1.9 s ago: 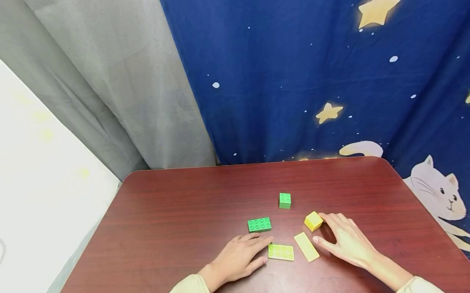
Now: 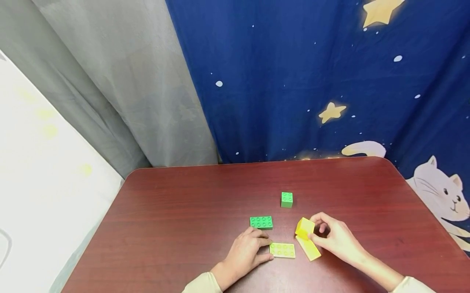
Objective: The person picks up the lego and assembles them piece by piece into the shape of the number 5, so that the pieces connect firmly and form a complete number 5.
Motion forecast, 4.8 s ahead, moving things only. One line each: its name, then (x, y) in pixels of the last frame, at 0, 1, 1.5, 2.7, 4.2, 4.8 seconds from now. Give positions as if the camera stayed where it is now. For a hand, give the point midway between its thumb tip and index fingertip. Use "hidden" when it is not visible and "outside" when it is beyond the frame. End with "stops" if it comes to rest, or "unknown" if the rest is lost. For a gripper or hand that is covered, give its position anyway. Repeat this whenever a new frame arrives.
yellow square lego brick: (305, 229) (289, 247) (289, 249) (290, 247) (289, 253) (289, 253)
right hand: (306, 232) (288, 247) (288, 249) (285, 249) (266, 222) (262, 224)

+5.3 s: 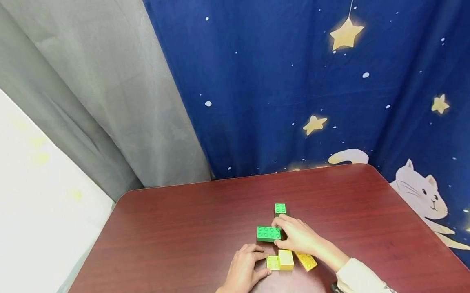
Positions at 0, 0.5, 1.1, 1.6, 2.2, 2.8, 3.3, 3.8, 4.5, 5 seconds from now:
green flat lego plate: (269, 234) (278, 236) (280, 248) (279, 252) (279, 254) (278, 255) (277, 253) (275, 254) (273, 254) (270, 251)
right hand: (270, 238) (280, 240) (284, 253) (283, 257) (283, 260) (283, 261) (282, 261) (282, 260) (284, 252) (284, 216)

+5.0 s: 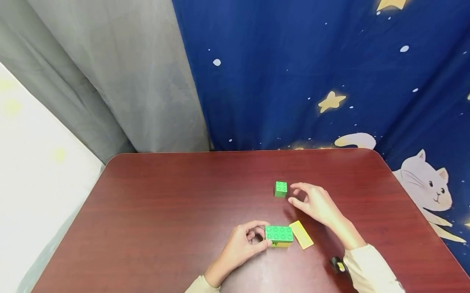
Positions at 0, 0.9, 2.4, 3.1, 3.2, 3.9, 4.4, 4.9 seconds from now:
green square lego brick: (281, 189) (281, 189) (276, 228) stops
left hand: (266, 237) (266, 236) (261, 225) (263, 228) stops
right hand: (286, 196) (278, 191) (274, 232) stops

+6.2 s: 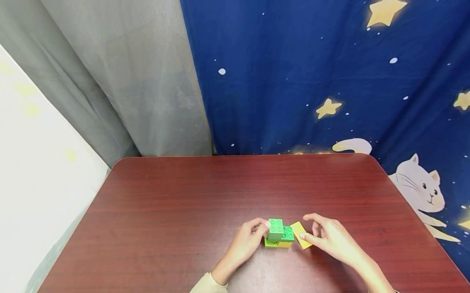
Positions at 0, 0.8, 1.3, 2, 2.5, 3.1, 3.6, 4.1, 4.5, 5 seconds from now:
yellow flat lego plate: (302, 234) (302, 235) (301, 230) (299, 215) (290, 223) (286, 226) stops
right hand: (298, 229) (299, 237) (299, 236) (299, 218) (288, 226) (284, 229) stops

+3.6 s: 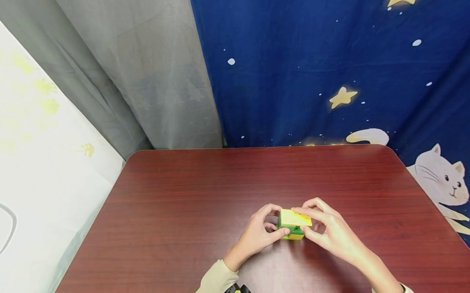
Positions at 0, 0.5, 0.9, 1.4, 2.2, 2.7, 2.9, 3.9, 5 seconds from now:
lime green flat lego plate: (287, 238) (287, 238) (287, 238) (287, 238) (287, 238) (287, 238) (287, 238) (287, 238) (286, 249)
yellow flat lego plate: (296, 218) (296, 217) (296, 217) (295, 218) (295, 219) (295, 219) (295, 219) (295, 220) (293, 209)
left hand: (283, 222) (281, 218) (281, 215) (282, 214) (281, 213) (279, 213) (281, 213) (280, 213) (279, 209)
right hand: (293, 221) (294, 220) (294, 221) (294, 221) (293, 222) (292, 222) (293, 222) (303, 227) (300, 213)

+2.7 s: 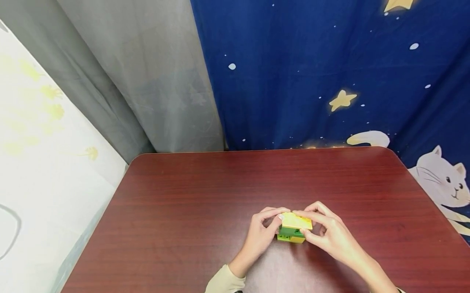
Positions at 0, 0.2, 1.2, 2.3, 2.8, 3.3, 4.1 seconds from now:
lime green flat lego plate: (287, 240) (287, 240) (289, 240) (287, 251) (290, 255) stops
green square lego brick: (286, 231) (286, 231) (287, 231) (287, 223) (287, 223) (284, 222) (279, 220)
yellow flat lego plate: (297, 221) (296, 221) (297, 221) (294, 211) (293, 211) (290, 211) (285, 211)
right hand: (294, 224) (295, 224) (305, 228) (301, 215) (300, 213) (296, 212) (290, 210)

